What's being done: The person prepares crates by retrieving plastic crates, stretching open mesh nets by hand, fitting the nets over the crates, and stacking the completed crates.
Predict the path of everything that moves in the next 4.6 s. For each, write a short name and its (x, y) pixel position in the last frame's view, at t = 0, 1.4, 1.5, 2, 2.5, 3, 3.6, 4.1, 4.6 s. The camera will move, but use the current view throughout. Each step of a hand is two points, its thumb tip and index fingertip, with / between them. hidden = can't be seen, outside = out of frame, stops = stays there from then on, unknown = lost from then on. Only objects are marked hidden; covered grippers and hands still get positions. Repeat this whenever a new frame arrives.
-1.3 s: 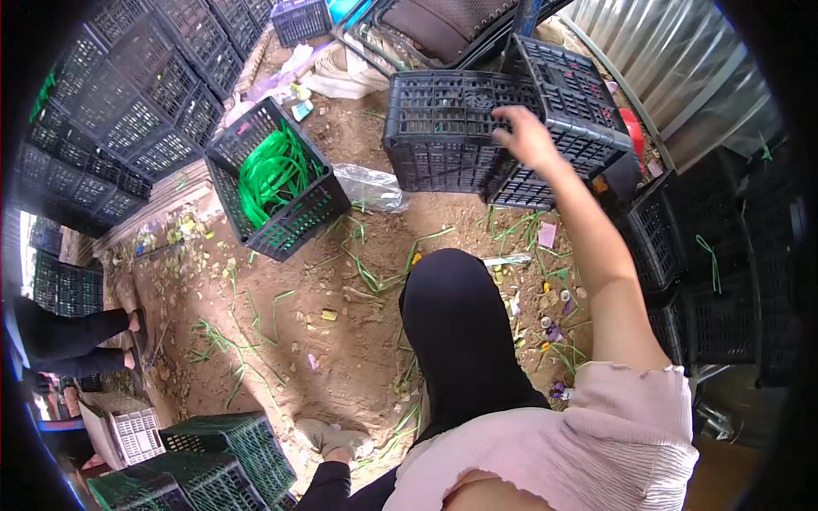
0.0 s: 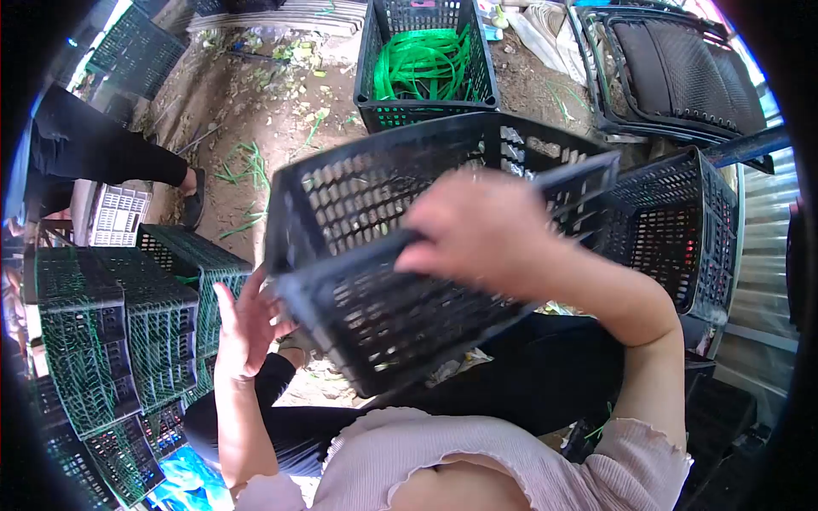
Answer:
black plastic crate: (428, 249) (391, 230) (397, 232) (396, 239) stops
green mesh net: hidden hidden (430, 33) (326, 195) (177, 303) hidden (246, 409) (290, 412) (306, 402)
left hand: (219, 279)/(279, 266) (304, 291)/(299, 274) (304, 291)/(296, 273) (268, 188)/(310, 176) (283, 387)/(288, 377) unknown
right hand: (424, 260)/(447, 235) (415, 75)/(423, 73) (423, 42)/(430, 40) (380, 319)/(395, 301) (358, 361)/(333, 309) unknown

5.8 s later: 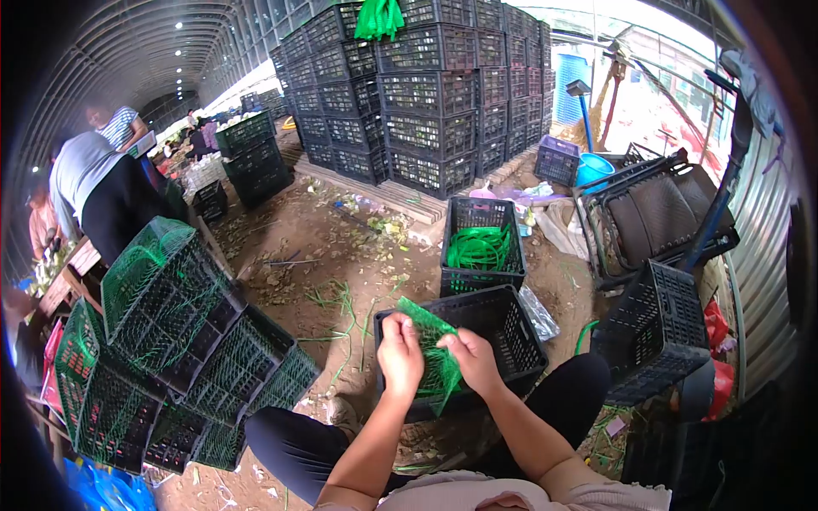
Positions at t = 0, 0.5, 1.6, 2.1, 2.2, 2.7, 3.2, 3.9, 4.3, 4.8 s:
green mesh net: (432, 351) (445, 331) (405, 355) (441, 350) (440, 351) (455, 341) (456, 331) (456, 333) (448, 330) (451, 345)
left hand: (406, 320)/(404, 320) (422, 334)/(418, 334) (411, 340)/(408, 348) (387, 354)/(382, 355) (343, 348)/(347, 356) (283, 327)/(281, 339) (317, 337)/(319, 345) (360, 359)/(361, 366) (367, 387)/(374, 388) (381, 400)/(388, 401)
right hand: (449, 339)/(443, 348) (471, 294)/(470, 301) (418, 366)/(426, 345) (498, 315)/(491, 317) (530, 303)/(524, 305) (600, 289)/(598, 293) (558, 283)/(567, 296) (541, 328)/(544, 335) (536, 344)/(527, 332) (539, 355)/(535, 342)

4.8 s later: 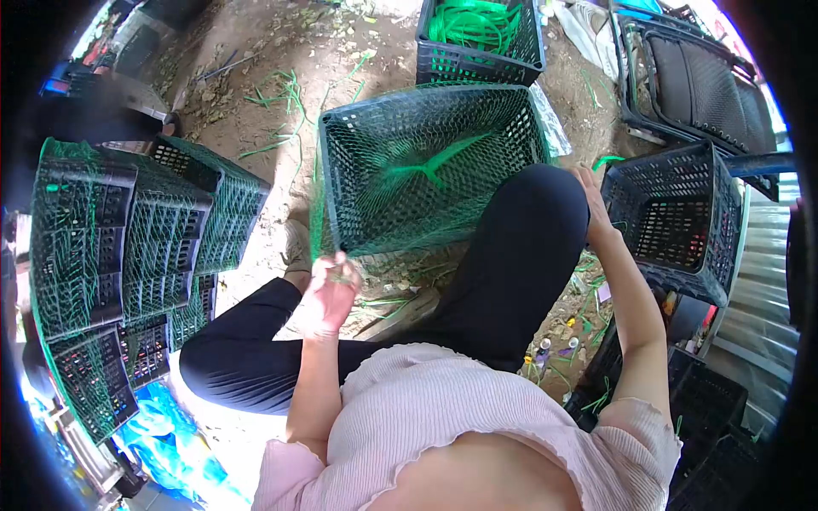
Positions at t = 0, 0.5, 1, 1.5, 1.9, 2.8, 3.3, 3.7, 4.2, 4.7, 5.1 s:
black plastic crate: (432, 169) (432, 169) (432, 169) (430, 169) (428, 161) (419, 152) hidden hidden hidden hidden hidden
black plastic crate: (672, 220) (672, 220) (672, 220) (672, 220) (672, 220) (672, 220) (672, 220) (672, 220) (672, 220) (667, 195) (520, 150)
green mesh net: (424, 169) (427, 179) (419, 187) (419, 200) (425, 188) (419, 178) hidden hidden hidden hidden hidden
left hand: (320, 262)/(329, 264) (353, 270)/(360, 273) (312, 249)/(322, 250) (310, 210)/(330, 214) (314, 129)/(329, 141) (336, 201)/(334, 197) unknown
right hand: (558, 204)/(555, 182) (585, 276)/(585, 260) (567, 270)/(562, 267) (552, 207)/(542, 210) (525, 103)/(518, 105) (552, 176)/(545, 170) unknown

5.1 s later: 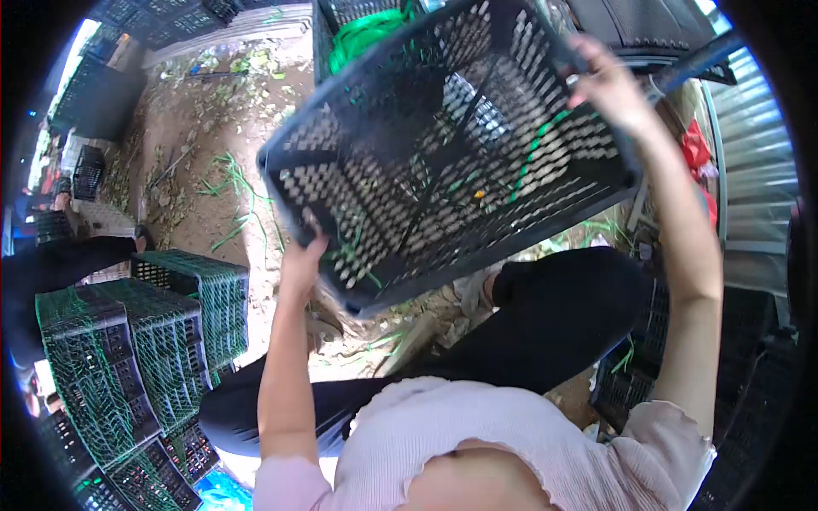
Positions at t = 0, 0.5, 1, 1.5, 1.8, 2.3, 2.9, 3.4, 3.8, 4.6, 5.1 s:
black plastic crate: (447, 160) (383, 205) stops
green mesh net: (537, 141) (537, 141) (537, 141) (537, 141) (551, 116) (516, 83) (294, 107) (313, 244) (300, 280) (324, 299) (326, 301)
black crate of green nets: (360, 38) (360, 38) (360, 38) (402, 51) (402, 39) stops
left hand: (323, 235)/(321, 231) (148, 233)/(151, 243) (286, 102)/(284, 112) (375, 69)/(370, 78) (416, 71)/(422, 74) (481, 253)/(485, 257) (214, 196)/(265, 188) (298, 270)/(294, 261) (276, 308)/(284, 299) (302, 338)/(311, 330) (283, 323)/(292, 321)
right hand: (579, 86)/(564, 41) (433, 71)/(437, 70) (351, 75)/(353, 68) (516, 162)/(519, 148) (539, 130)/(545, 127) outside (332, 132)/(286, 122) (311, 258)/(310, 244) (318, 300)/(310, 291) (325, 326)/(333, 310) (331, 313)/(327, 310)

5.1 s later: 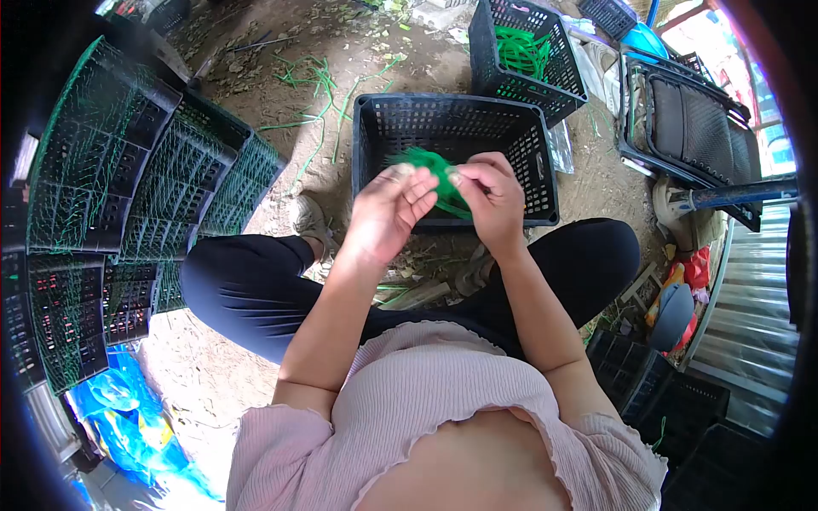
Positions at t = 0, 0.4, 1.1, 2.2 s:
green mesh net: (435, 179) (422, 169) (430, 188) (464, 157)
left hand: (399, 167)/(413, 169) (310, 159)/(319, 158) (389, 146)/(390, 152) (223, 163)/(229, 173)
right hand: (459, 178)/(459, 173) (523, 169)/(519, 167) (465, 184)/(465, 187) (689, 163)/(678, 167)

